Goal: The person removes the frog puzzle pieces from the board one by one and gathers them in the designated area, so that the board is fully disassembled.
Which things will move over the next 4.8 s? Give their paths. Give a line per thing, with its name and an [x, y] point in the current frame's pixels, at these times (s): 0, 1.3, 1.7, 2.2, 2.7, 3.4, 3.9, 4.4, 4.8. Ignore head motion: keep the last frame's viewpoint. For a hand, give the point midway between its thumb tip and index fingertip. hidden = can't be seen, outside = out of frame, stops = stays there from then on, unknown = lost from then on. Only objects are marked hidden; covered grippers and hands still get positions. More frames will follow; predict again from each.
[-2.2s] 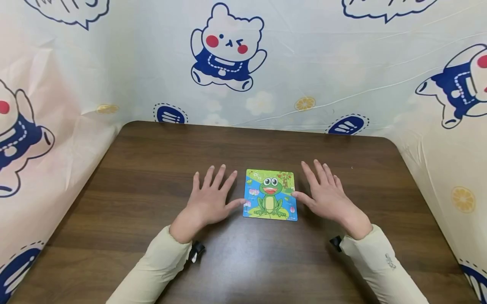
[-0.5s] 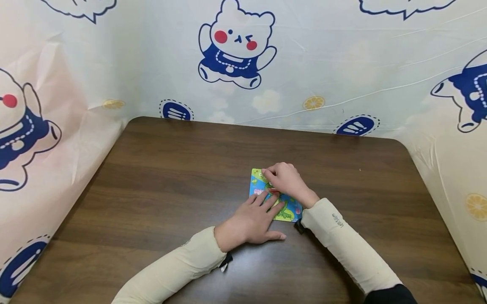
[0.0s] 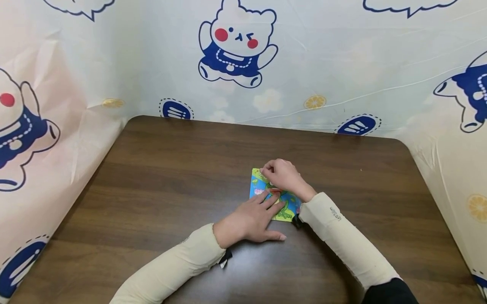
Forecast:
green and blue corner puzzle piece: [261, 177] [263, 175] [271, 170] [297, 168] [319, 171] [318, 176] stops
right hand: [255, 172] [256, 170] [266, 162] [293, 159] [315, 162] [314, 167] [317, 168] [323, 167] [328, 159]

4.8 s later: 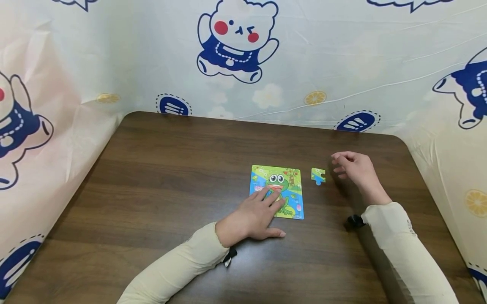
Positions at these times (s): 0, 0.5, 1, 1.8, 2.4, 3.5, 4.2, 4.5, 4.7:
right hand: [328, 155] [337, 142] [322, 143] [298, 144] [289, 149] [269, 166] [262, 169] stops

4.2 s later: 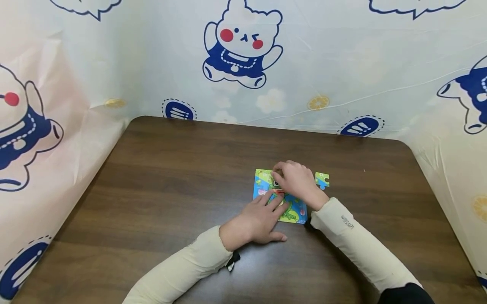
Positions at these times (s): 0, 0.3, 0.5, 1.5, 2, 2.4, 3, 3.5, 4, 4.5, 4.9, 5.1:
frog eyes puzzle piece: [279, 178] [280, 179] [280, 178] [280, 179] [282, 178] [284, 174] [300, 167] [326, 170] [346, 174] [352, 179] [350, 181] [349, 183]
right hand: [265, 173] [266, 172] [266, 173] [267, 172] [268, 174] [270, 165] [290, 160] [317, 161] [335, 165] [344, 172] stops

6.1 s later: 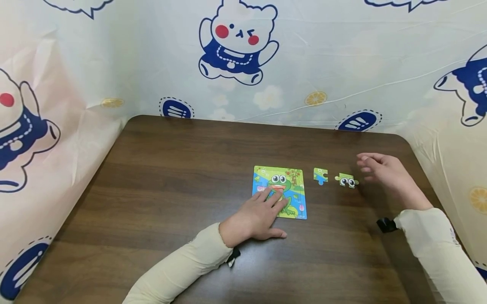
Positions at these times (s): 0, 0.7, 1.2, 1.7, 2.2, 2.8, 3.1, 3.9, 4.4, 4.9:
tree corner puzzle piece: [294, 178] [294, 178] [294, 178] [294, 178] [294, 178] [295, 178] [294, 177] [295, 177] [295, 174] [300, 164]
right hand: [353, 156] [316, 151] [295, 151] [290, 158] [289, 165] [286, 170] [283, 168] [284, 171] [287, 166] [292, 155]

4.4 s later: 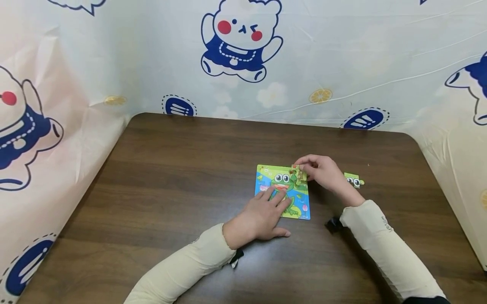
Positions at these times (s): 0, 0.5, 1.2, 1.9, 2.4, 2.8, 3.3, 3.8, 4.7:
tree corner puzzle piece: [299, 173] [304, 164] [334, 158] [377, 160] [390, 161] [396, 161] [398, 161] [396, 164] [382, 180]
right hand: [291, 165] [296, 154] [328, 149] [374, 151] [387, 152] [395, 152] [397, 152] [394, 155] [378, 171]

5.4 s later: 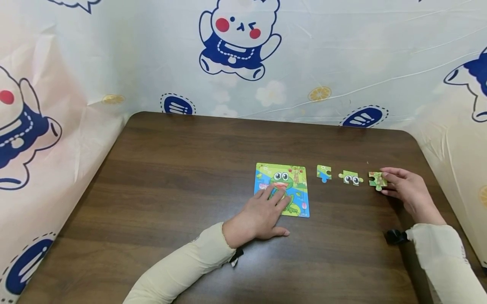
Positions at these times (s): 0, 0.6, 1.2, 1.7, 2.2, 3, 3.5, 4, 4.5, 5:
right hand: [373, 172] [379, 173] [391, 156] [357, 140] [304, 128] [287, 127] [285, 135] [276, 153] [269, 164] [264, 172]

